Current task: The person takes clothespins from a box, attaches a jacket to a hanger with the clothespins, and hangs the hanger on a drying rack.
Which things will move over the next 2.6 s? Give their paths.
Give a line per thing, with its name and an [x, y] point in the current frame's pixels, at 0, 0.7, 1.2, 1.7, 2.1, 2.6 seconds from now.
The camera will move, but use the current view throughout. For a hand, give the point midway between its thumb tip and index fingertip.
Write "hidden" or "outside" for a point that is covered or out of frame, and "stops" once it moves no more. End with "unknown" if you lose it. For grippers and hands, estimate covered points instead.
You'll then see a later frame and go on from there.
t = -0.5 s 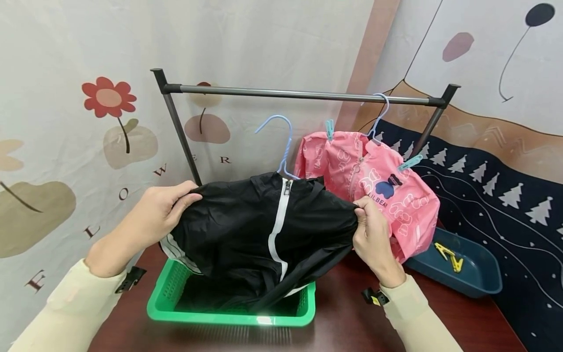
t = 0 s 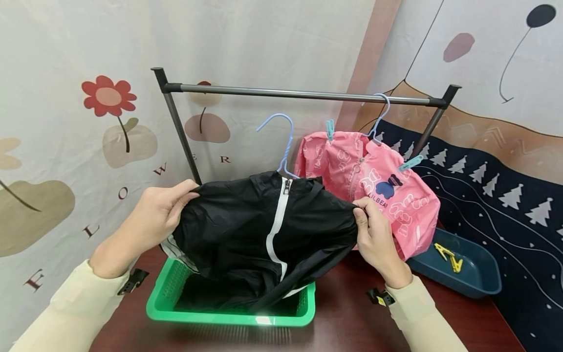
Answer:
black zip jacket on a blue hanger: [262, 235] [257, 234] [252, 233] stops
left hand: [189, 197] [181, 194] [173, 197] [169, 200] stops
right hand: [345, 209] [364, 210] [406, 205] [443, 199] [452, 209] [441, 227]

